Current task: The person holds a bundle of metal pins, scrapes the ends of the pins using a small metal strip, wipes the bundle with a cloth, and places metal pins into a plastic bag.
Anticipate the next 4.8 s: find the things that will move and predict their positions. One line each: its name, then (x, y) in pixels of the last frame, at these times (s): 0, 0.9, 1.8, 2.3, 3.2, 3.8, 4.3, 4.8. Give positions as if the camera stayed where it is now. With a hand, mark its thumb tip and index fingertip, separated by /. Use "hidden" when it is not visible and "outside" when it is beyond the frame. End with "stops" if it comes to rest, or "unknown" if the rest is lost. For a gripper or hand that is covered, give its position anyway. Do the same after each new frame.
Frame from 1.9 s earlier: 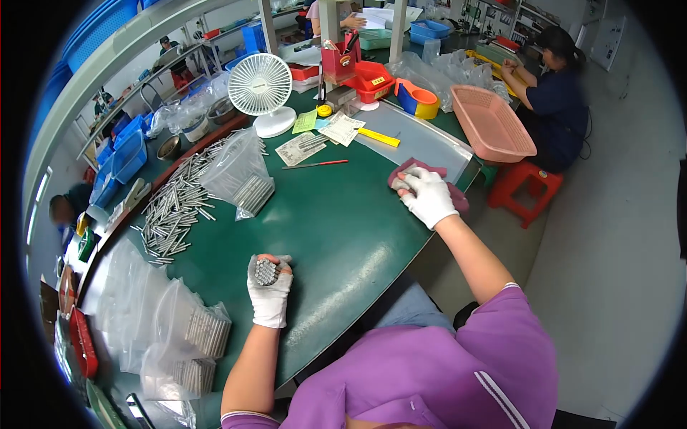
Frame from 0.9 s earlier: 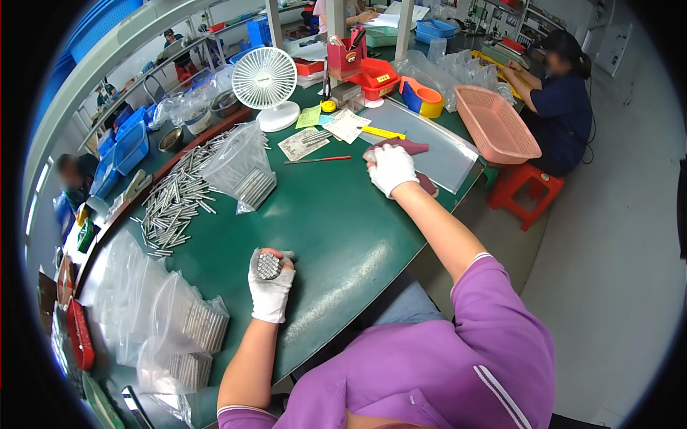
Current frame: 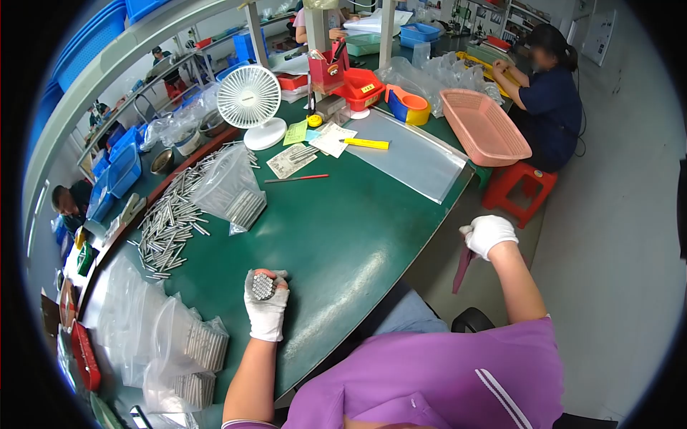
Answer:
maroon cloth: (463, 263) (420, 168) stops
bundle of metal pins: (263, 286) (267, 286) (278, 288) (284, 288) (284, 287) (276, 281) (282, 279) (261, 270)
left hand: (281, 282)/(269, 275) (293, 284)/(286, 265) (300, 292)/(277, 263) (302, 292)/(289, 267) (306, 293)/(285, 264) (298, 290)/(266, 262) (307, 287)/(288, 266) (286, 279)/(282, 279)
right hand: (466, 227)/(475, 234) (258, 309)/(241, 290) (254, 322)/(233, 289) (256, 293)/(243, 263) (272, 311)/(266, 302) (269, 300)/(266, 292) (262, 297)/(260, 287) (254, 255)/(239, 228)

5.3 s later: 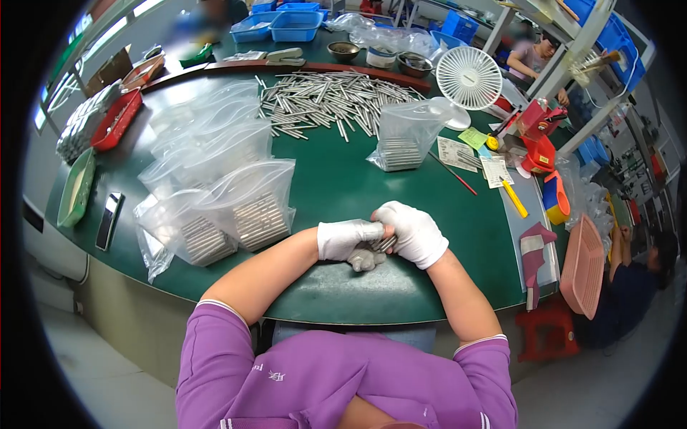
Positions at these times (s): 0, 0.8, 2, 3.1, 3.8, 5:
bundle of metal pins: (383, 240) (377, 236) (380, 231) (382, 226) (380, 225) (380, 215)
left hand: (391, 224)/(387, 252) (395, 256)/(397, 201) (398, 254)/(399, 201) (397, 242)/(400, 203) (392, 240)/(399, 205) (382, 217)/(387, 201)
right hand: (384, 237)/(376, 219) (366, 250)/(361, 232) (372, 249)/(365, 218) (373, 248)/(370, 228) (371, 249)/(368, 220) (375, 228)/(379, 220)

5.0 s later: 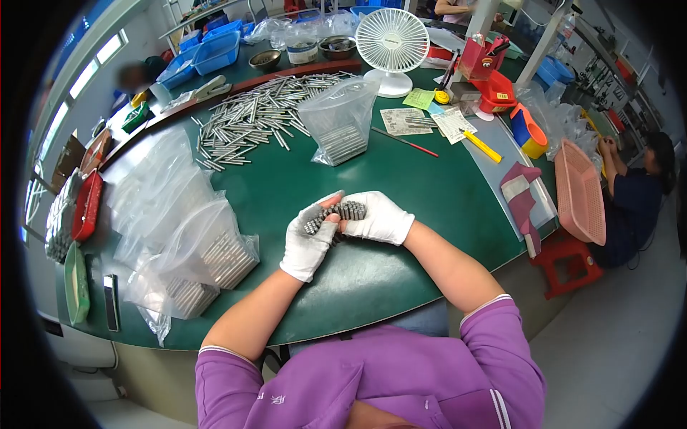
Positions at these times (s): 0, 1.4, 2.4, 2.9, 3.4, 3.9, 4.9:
bundle of metal pins: (335, 214) (309, 214) (315, 209) stops
smaller bundle of metal pins: hidden (356, 195) (344, 82) (323, 100) hidden hidden hidden
left hand: (337, 216)/(338, 198) (327, 205)/(326, 204) (331, 202)/(326, 197) stops
right hand: (334, 230)/(337, 219) (337, 205)/(337, 199) (342, 97)/(337, 82) (328, 111)/(310, 115) (356, 112)/(348, 120) (350, 116)/(337, 129) (336, 135)/(328, 137)

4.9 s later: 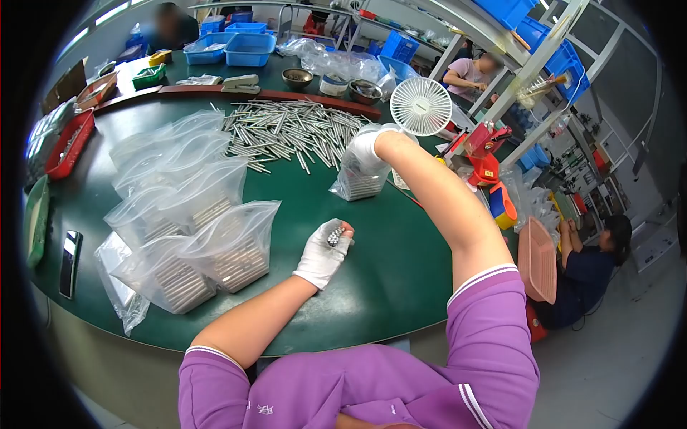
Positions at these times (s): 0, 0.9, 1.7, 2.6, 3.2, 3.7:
right hand: (366, 175)/(354, 174) (358, 164)/(362, 162) (387, 148)/(365, 140) (383, 191)/(387, 183) (371, 196)/(372, 177) (400, 174)/(414, 152)

